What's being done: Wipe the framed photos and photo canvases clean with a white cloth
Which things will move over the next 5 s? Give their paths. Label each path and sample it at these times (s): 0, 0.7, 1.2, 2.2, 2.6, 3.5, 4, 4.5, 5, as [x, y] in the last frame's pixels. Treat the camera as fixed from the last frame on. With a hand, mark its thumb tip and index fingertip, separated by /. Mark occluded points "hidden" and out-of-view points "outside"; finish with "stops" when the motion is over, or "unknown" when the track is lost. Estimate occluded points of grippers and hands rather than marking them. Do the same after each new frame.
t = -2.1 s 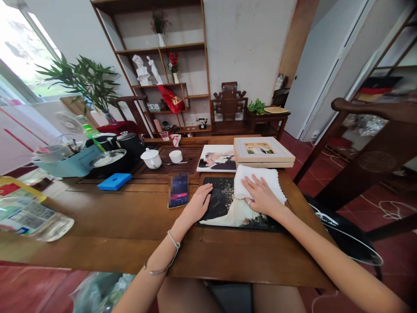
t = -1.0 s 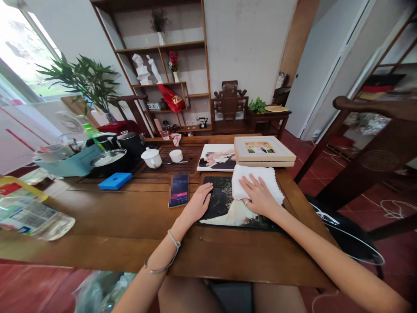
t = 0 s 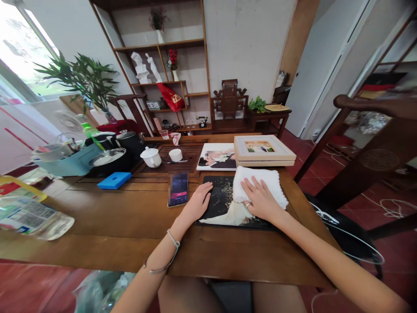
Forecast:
white cloth: [259, 186] [257, 185] [243, 196] [245, 193] [259, 184] [258, 185] [242, 194] [253, 185] [264, 182]
right hand: [248, 199]/[243, 182] [247, 198]/[239, 182] [242, 218]/[227, 198] [244, 215]/[229, 196] [249, 196]/[242, 181] [249, 197]/[241, 181] [243, 216]/[227, 198] [247, 202]/[236, 185] [253, 192]/[247, 180]

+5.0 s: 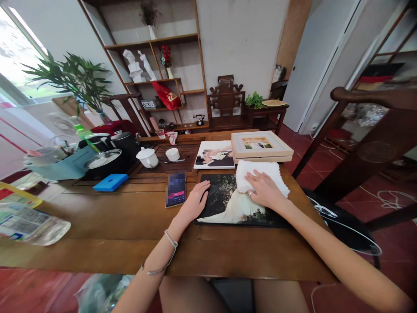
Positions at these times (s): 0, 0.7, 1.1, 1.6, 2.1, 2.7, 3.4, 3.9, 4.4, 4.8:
white cloth: [261, 179] [266, 185] [242, 190] [245, 213] [264, 196] [244, 194] [231, 200] [231, 180] [236, 195] [233, 179]
right hand: [250, 190]/[245, 177] [249, 194]/[248, 185] [235, 210]/[227, 193] [233, 238]/[229, 217] [246, 205]/[249, 198] [230, 212]/[226, 192] [215, 221]/[214, 197] [222, 196]/[214, 181] [233, 209]/[224, 207] [225, 191]/[216, 178]

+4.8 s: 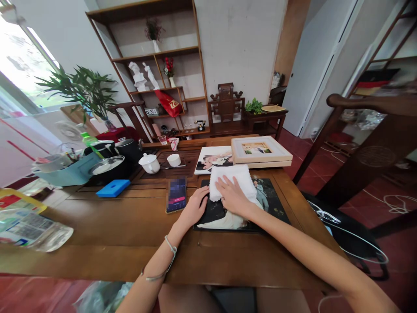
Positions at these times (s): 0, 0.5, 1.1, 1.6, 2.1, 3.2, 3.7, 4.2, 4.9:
white cloth: [233, 184] [236, 211] [243, 215] [256, 200] [248, 203] [252, 212] [259, 194] [260, 201] [262, 212]
right hand: [225, 197]/[216, 183] [230, 224]/[223, 220] [229, 233]/[221, 221] [240, 209]/[235, 204] [232, 205]/[231, 205] [235, 224]/[230, 219] [240, 196]/[237, 197] unknown

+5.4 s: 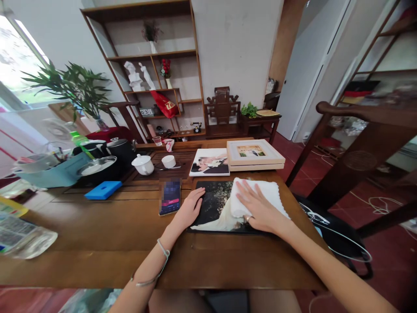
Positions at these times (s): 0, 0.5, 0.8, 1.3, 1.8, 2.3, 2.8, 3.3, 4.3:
white cloth: [257, 199] [261, 195] [257, 208] [268, 197] [241, 211] [258, 211] [268, 199] [237, 214] [270, 198]
right hand: [249, 216]/[235, 196] [250, 209]/[240, 187] [243, 225]/[235, 199] [251, 207]/[249, 187] [233, 233]/[220, 208] [241, 226]/[238, 200] [249, 209]/[248, 190] [231, 238]/[217, 212] [252, 206]/[252, 188]

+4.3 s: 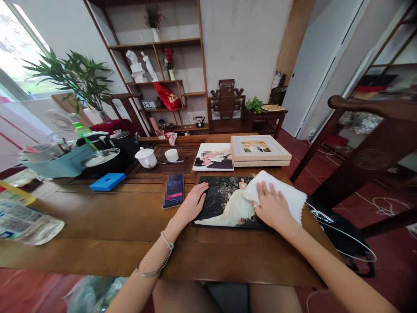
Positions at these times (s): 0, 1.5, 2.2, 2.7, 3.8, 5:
white cloth: [275, 195] [232, 182] [265, 182] [230, 200] [270, 190] [235, 206]
right hand: [255, 202]/[257, 184] [214, 188]/[215, 178] [248, 186]/[246, 174] [224, 224]/[213, 201] [252, 194]/[255, 178] [222, 230]/[216, 205]

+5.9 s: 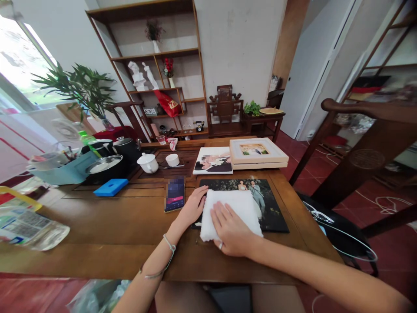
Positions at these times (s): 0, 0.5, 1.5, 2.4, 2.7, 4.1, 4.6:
white cloth: [231, 215] [223, 186] [235, 207] [249, 203] [322, 195] [261, 190] [260, 191]
dark wedding photo canvas with white back: [238, 204] [239, 204] [240, 206] [239, 200] [276, 168] [239, 203] [237, 203]
left hand: [205, 196]/[212, 190] [199, 195]/[204, 190] [204, 195]/[196, 188] [200, 179]/[200, 180] [224, 191]/[225, 189] [211, 189]/[210, 189] [217, 198]/[208, 191]
right hand: [214, 237]/[212, 210] [208, 202]/[208, 186] [226, 233]/[216, 210] [253, 226]/[242, 208] [277, 189]/[293, 177] [263, 201]/[244, 194] [263, 206]/[247, 189]

